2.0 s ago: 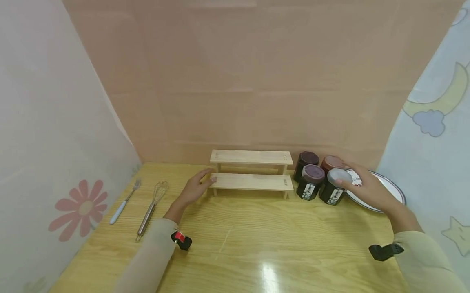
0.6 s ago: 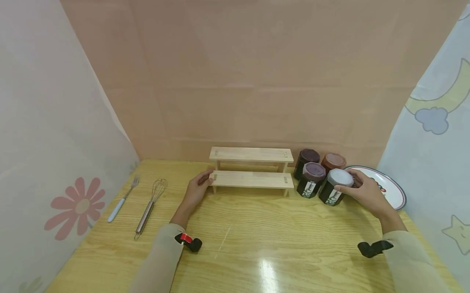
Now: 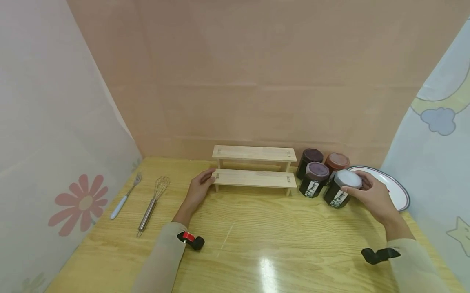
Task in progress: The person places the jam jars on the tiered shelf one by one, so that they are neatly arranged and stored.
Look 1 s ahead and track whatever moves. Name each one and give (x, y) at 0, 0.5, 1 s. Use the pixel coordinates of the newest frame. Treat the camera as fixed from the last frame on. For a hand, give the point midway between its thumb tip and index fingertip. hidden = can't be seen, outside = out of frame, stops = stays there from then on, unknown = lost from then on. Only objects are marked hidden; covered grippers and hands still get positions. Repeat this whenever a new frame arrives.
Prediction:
dark jam jar with pale blue lid: (342, 189) (348, 179) (334, 163)
right hand: (354, 181) (362, 170) (346, 153)

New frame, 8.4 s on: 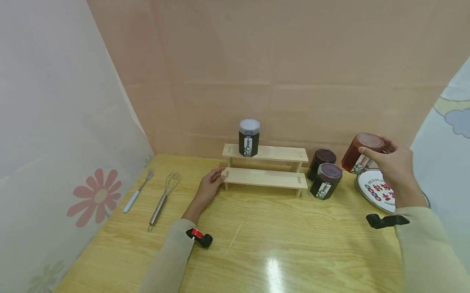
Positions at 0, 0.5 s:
red jam jar: (361, 154) (341, 144)
right hand: (373, 143) (353, 132)

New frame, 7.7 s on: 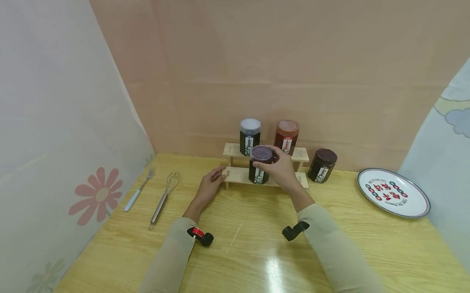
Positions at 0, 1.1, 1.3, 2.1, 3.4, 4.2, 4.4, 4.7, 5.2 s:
dark jam jar with purple lid: (260, 165) (252, 166) (252, 165) (247, 164) stops
right hand: (262, 155) (259, 157) (260, 158) (255, 156) (332, 141) (336, 152) (334, 155) stops

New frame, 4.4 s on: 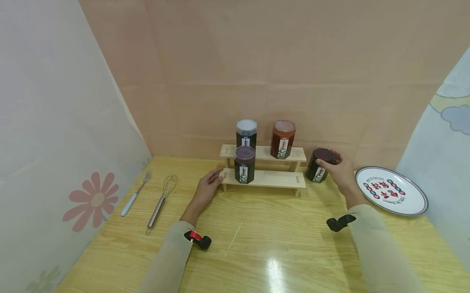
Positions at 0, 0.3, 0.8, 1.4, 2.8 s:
dark jam jar with maroon lid: (319, 165) (319, 166) (321, 167) (326, 165) (290, 171)
right hand: (332, 154) (329, 155) (330, 157) (334, 154) (297, 159)

